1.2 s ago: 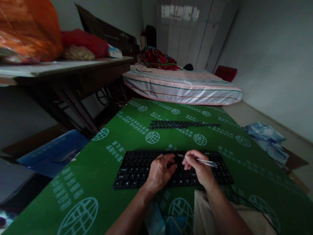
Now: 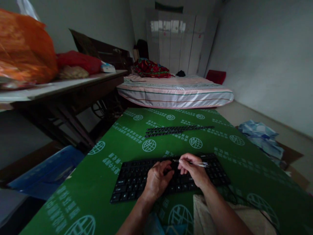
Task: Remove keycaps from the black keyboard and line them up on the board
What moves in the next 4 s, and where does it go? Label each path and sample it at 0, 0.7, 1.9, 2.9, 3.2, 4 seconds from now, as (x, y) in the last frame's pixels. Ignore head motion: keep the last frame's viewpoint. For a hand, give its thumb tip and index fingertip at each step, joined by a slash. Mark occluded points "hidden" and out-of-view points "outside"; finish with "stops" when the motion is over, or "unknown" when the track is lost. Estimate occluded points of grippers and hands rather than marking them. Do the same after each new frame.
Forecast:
wire keycap puller: (188, 162) (189, 163) (190, 163) (190, 164) (190, 164) (195, 159)
left hand: (171, 172)/(172, 163) (173, 172)/(173, 163) (170, 166)/(172, 167) (167, 163)/(167, 163) (166, 163)/(166, 162) (168, 165)/(169, 166)
right hand: (180, 160)/(180, 163) (180, 161)/(180, 164) (180, 161)/(181, 164) (180, 162)/(180, 164) (180, 162)/(181, 165) (188, 155)/(189, 162)

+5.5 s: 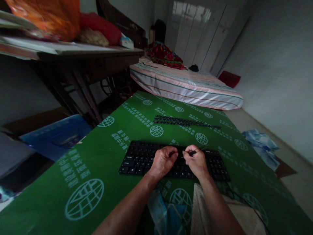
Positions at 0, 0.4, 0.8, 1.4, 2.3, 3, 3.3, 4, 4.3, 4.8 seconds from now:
wire keycap puller: (192, 153) (192, 153) (195, 151) (197, 153) (195, 156) (192, 154) (191, 152) (199, 132) (197, 128) (196, 127)
black keycap: hidden hidden hidden (180, 154) (182, 149) (179, 148) (180, 146) (192, 130) (192, 127) (191, 125)
left hand: (177, 154)/(180, 155) (181, 160)/(181, 158) (183, 159)/(183, 158) (179, 157)/(184, 157) (182, 153)/(182, 150) (181, 153)/(180, 148) (179, 150)/(180, 148) (179, 153)/(179, 147) (179, 154)/(181, 148) (179, 156)/(181, 149)
right hand: (183, 151)/(186, 154) (185, 152)/(185, 152) (187, 151)/(188, 151) (186, 150)/(185, 153) (187, 154)/(186, 154) (184, 153)/(180, 149) (183, 151)/(180, 148) (193, 132)/(191, 131) (192, 129)/(192, 127) (192, 128)/(190, 125)

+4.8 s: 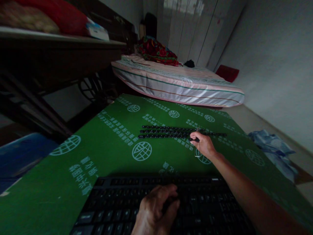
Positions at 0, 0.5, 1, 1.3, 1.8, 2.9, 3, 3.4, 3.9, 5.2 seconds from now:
wire keycap puller: (197, 140) (197, 140) (196, 139) (196, 138) (204, 138) (206, 197) (204, 197) (199, 193) (195, 191) (199, 193)
left hand: (175, 201)/(178, 189) (174, 204)/(179, 192) (174, 204)/(179, 192) (173, 205)/(179, 192) (174, 204)/(179, 193) (171, 193)/(173, 183) (171, 193)/(173, 185) (171, 195)/(175, 185) (172, 195)/(176, 187) (184, 198)/(186, 199)
right hand: (192, 141)/(190, 137) (192, 141)/(190, 137) (191, 139)/(188, 135) (191, 139)/(189, 134) (196, 136)/(194, 133) (189, 201)/(194, 199) (186, 200)/(192, 199) (183, 196)/(189, 197) (181, 195)/(187, 198) (192, 194)/(192, 194)

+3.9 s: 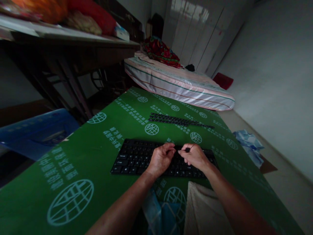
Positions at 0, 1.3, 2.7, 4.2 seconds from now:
wire keycap puller: (187, 150) (190, 152) (199, 150) (187, 152)
left hand: (173, 151)/(176, 147) (179, 156)/(180, 158) (182, 151)/(182, 149) (178, 149)/(179, 146)
right hand: (178, 152)/(181, 154) (185, 153)/(185, 152) (192, 145)/(187, 140) (182, 150)/(178, 148)

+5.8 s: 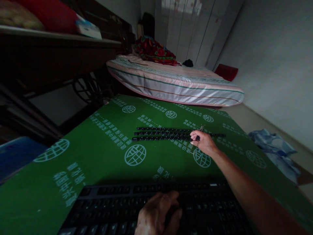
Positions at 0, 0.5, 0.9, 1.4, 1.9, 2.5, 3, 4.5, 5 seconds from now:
wire keycap puller: (198, 138) (198, 138) (197, 138) (204, 139) (235, 173) (234, 229) (215, 215) (214, 229) (214, 233)
right hand: (191, 142)/(190, 137) (191, 141)/(189, 135) (191, 141)/(189, 135) (196, 140)/(196, 136) (221, 164)/(209, 158) (207, 221)/(207, 224) (194, 210)/(200, 223) outside/(192, 221) outside/(191, 220)

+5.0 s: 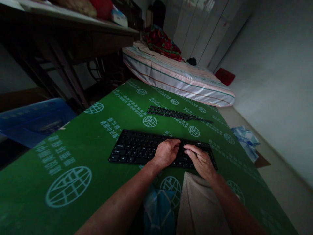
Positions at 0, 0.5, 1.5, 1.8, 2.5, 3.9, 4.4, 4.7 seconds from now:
wire keycap puller: (195, 151) (196, 152) (199, 147) (199, 146) (200, 145) (198, 146) stops
left hand: (176, 148)/(182, 143) (176, 148)/(181, 144) (177, 149)/(182, 145) (179, 152)/(185, 147) (180, 153)/(184, 148) (180, 153)/(185, 150) stops
right hand: (189, 151)/(183, 149) (190, 150)/(186, 149) (190, 143)/(188, 152) (188, 142)/(189, 150) (190, 144)/(190, 147) (188, 146)/(189, 148) stops

